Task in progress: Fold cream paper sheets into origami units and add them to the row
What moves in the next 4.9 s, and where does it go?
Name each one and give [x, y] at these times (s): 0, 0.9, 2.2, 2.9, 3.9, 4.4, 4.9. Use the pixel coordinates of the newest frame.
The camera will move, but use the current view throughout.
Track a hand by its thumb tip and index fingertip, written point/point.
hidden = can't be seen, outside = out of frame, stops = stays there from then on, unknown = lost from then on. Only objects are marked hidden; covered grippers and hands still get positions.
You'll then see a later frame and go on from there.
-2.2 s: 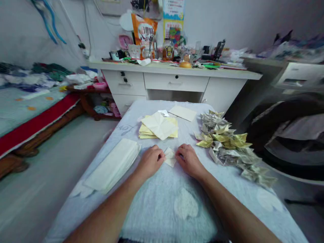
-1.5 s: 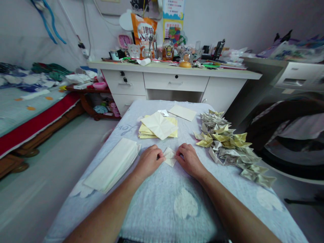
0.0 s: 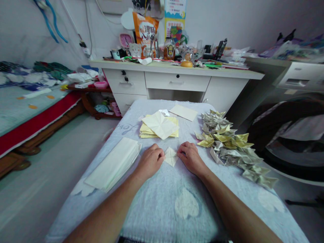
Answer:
left hand: [163, 157]/[163, 160] [163, 156]/[163, 159] [163, 154]/[162, 159] [163, 154]/[162, 157] [162, 156]/[171, 152] [166, 154]/[172, 154] [171, 156]/[171, 155]

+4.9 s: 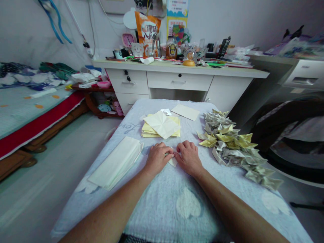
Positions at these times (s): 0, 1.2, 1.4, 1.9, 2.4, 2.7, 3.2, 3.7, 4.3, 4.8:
small folded cream paper: [173, 159] [173, 157] [173, 157] [173, 158] [172, 156] [173, 154] [176, 151] [175, 154] [173, 159] [174, 159]
left hand: [173, 155]/[172, 155] [164, 156]/[163, 153] [163, 156]/[165, 152] [171, 157]/[170, 151] [173, 155]/[172, 157] [171, 154]/[172, 149] [172, 153]/[171, 152] [170, 155]/[172, 154] [168, 160]/[173, 160] [168, 159]/[171, 161]
right hand: [175, 152]/[177, 151] [183, 153]/[179, 147] [183, 152]/[182, 149] [177, 156]/[179, 154] [176, 154]/[176, 156] [177, 155]/[177, 156] [177, 153]/[177, 155] [181, 156]/[177, 155] [180, 161]/[173, 159] [180, 161]/[175, 159]

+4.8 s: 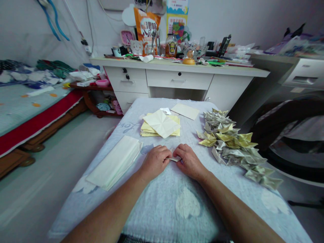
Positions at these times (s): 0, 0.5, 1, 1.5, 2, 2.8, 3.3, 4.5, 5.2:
left hand: [168, 158]/[170, 160] [166, 158]/[169, 160] [168, 156]/[168, 158] [167, 155]/[165, 158] stops
right hand: [180, 160]/[174, 159] [179, 160]/[174, 158] [177, 156]/[176, 157] [177, 154]/[178, 157] stops

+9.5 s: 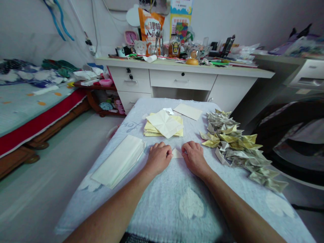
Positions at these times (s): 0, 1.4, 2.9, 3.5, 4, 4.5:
left hand: [171, 155]/[170, 155] [173, 156]/[170, 156] [172, 160]/[177, 153] [174, 160]/[178, 153] stops
right hand: [184, 153]/[182, 152] [176, 154]/[183, 151] [178, 155]/[182, 152] [181, 160]/[181, 155] stops

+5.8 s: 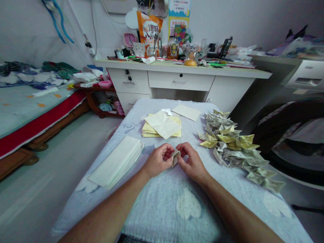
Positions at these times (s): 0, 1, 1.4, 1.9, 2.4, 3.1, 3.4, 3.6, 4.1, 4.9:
left hand: [175, 160]/[175, 153] [176, 154]/[174, 151] [175, 153]/[173, 152] [175, 154]/[172, 148] [174, 153]/[173, 156] [174, 153]/[173, 153] [175, 154]/[175, 153] [172, 154]/[174, 153] [171, 157]/[173, 158] [168, 160]/[173, 159]
right hand: [178, 157]/[176, 152] [179, 159]/[174, 154] [180, 159]/[174, 154] [174, 155]/[175, 157] [173, 156]/[174, 155] [171, 160]/[174, 149] [173, 159]/[174, 151] [174, 159]/[174, 151] [176, 161]/[174, 158] [178, 166]/[173, 160]

